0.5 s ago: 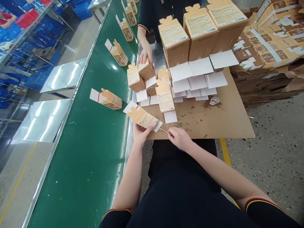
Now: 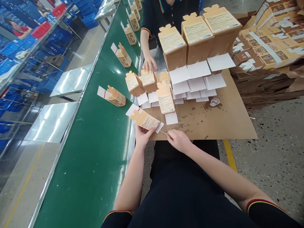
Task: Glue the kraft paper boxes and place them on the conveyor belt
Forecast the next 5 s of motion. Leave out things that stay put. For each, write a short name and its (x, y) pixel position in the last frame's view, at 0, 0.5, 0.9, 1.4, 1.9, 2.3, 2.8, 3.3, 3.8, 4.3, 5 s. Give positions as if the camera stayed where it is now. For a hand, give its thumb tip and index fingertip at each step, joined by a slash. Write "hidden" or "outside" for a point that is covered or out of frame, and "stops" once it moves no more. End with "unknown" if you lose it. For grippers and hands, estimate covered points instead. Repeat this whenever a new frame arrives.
cotton swab: (163, 132) (180, 136) (185, 136) (196, 133) (218, 121) (218, 104) (184, 131) (180, 135) (194, 131) (196, 132) (221, 122)
kraft paper box: (146, 120) (151, 124) (118, 130) (123, 99) stops
kraft paper box: (165, 99) (165, 99) (165, 99) (165, 99) (169, 105) (164, 115) (164, 112) (165, 112) (175, 120) (119, 126) (119, 89)
left hand: (155, 127)/(145, 118) (158, 132)/(145, 124) (130, 132)/(109, 130) (118, 137)/(106, 139) (167, 112)/(159, 108) (167, 122)/(159, 115) (167, 119)/(160, 114) (168, 119)/(159, 114) (176, 130)/(163, 123) (135, 126)/(117, 124) (116, 111)/(111, 110)
right hand: (168, 135)/(170, 140) (186, 140)/(186, 145) (192, 140)/(191, 145) (200, 137)/(201, 142) (224, 127)/(222, 130) (214, 103)/(222, 108) (192, 133)/(192, 138) (186, 137)/(186, 143) (199, 136)/(199, 140) (201, 137)/(201, 141) (225, 128)/(224, 130)

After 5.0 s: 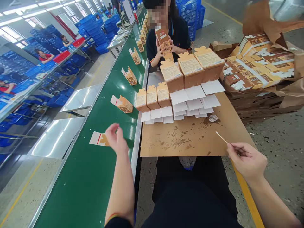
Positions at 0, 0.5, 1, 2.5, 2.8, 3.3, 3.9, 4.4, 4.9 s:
cotton swab: (222, 137) (226, 132) (217, 119) (187, 143) (189, 148) (201, 140) (220, 141) (195, 148) (179, 147)
kraft paper box: (142, 101) (129, 103) (140, 135) (161, 138) (162, 139) (113, 144) (124, 109) stops
kraft paper box: hidden hidden hidden (141, 98) (141, 98) (141, 98) (141, 98) (150, 131) (158, 131)
left hand: (121, 127)/(116, 126) (131, 106)/(130, 106) (146, 138)/(140, 131) (169, 144)/(155, 139) (167, 144)/(152, 141) (119, 149)/(100, 153) (144, 97)/(141, 100) (154, 137)/(148, 128) (163, 137)/(156, 130)
right hand: (226, 144)/(226, 146) (232, 140)/(231, 141) (222, 123)/(223, 125) (192, 148)/(192, 152) (196, 153)/(196, 158) (207, 146)/(208, 151) (225, 146)/(224, 149) (201, 153)/(202, 157) (184, 151)/(186, 157)

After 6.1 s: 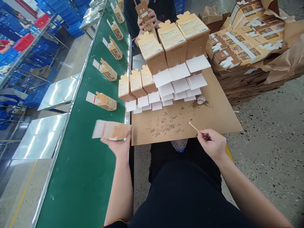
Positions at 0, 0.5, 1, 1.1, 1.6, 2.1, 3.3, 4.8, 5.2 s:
cotton swab: (193, 127) (196, 121) (201, 120) (204, 122) (189, 132) (167, 134) (181, 138) (206, 102) (199, 108)
kraft paper box: (115, 131) (87, 129) stops
kraft paper box: (125, 88) (125, 88) (125, 89) (126, 90) (125, 126) (142, 123) (135, 129) (95, 122) (95, 122)
kraft paper box: hidden hidden (129, 70) (129, 70) (129, 70) (129, 70) (129, 70) (119, 117) (141, 124)
left hand: (132, 131)/(111, 132) (113, 141)/(95, 146) unknown
right hand: (199, 132)/(198, 136) (200, 126)/(201, 129) (205, 126)/(206, 129) (209, 128)/(209, 130) (194, 137)/(195, 141) (173, 137)/(175, 143) (187, 142)/(187, 148) (209, 107)/(209, 109) (202, 113)/(202, 116)

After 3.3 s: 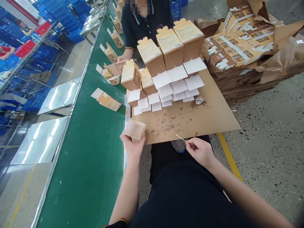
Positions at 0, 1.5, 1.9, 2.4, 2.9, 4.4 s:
cotton swab: (181, 138) (204, 102) (197, 108) (167, 138) (177, 130) (192, 124)
kraft paper box: (135, 130) (97, 73) stops
kraft paper box: (131, 75) (120, 118) (140, 124) (140, 123) (153, 128) (99, 108)
left hand: (143, 134)/(127, 133) (130, 124)/(125, 114) (150, 130)/(142, 123) (151, 130)/(143, 124) (162, 135)/(147, 131) (126, 88)/(125, 91)
right hand: (188, 142)/(187, 147) (207, 107)/(208, 109) (201, 113)/(201, 116) (173, 140)/(174, 145) (182, 134)/(183, 138) (197, 128)/(197, 133)

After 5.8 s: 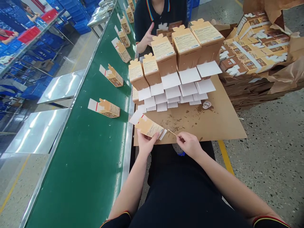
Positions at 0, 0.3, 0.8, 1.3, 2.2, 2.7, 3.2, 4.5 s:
cotton swab: (173, 133) (181, 136) (184, 136) (214, 110) (178, 136) (169, 139) (178, 139) (196, 129)
kraft paper box: (148, 126) (155, 129) (100, 137) (113, 75) stops
kraft paper box: (137, 74) (137, 74) (137, 74) (137, 74) (143, 127) (143, 127) (154, 135) (105, 103)
left hand: (159, 133)/(147, 126) (163, 135)/(150, 130) (119, 134)/(100, 137) (108, 105)/(102, 104) (148, 131)/(141, 122) (147, 130)/(141, 127) (163, 140)/(146, 135) (127, 85)/(125, 86)
right hand: (179, 137)/(180, 142) (186, 141)/(186, 146) (188, 139)/(190, 145) (217, 115)/(219, 120) (185, 139)/(185, 143) (174, 143)/(175, 149) (184, 144)/(184, 149) (202, 135)/(201, 139)

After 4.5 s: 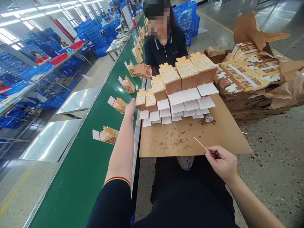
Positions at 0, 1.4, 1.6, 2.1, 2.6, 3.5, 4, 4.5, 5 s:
cotton swab: (200, 142) (174, 150) (180, 142) (184, 148) (188, 143) (213, 145) (213, 121) (177, 146) (173, 148)
kraft paper box: (141, 99) (152, 137) (159, 138) (161, 139) (109, 143) (115, 127) stops
kraft paper box: hidden hidden hidden hidden (135, 94) (140, 118) (145, 135) (152, 134) (152, 136)
left hand: (136, 100)/(134, 101) (159, 142)/(148, 134) (167, 146)/(153, 139) (164, 146)/(154, 138) (120, 145)/(105, 145) unknown
right hand: (206, 148)/(205, 153) (181, 154)/(183, 160) (185, 146)/(186, 150) (190, 152)/(192, 157) (192, 147)/(194, 152) (217, 151)/(218, 154) (216, 124)/(217, 126) (185, 150)/(185, 154) (179, 152)/(180, 157)

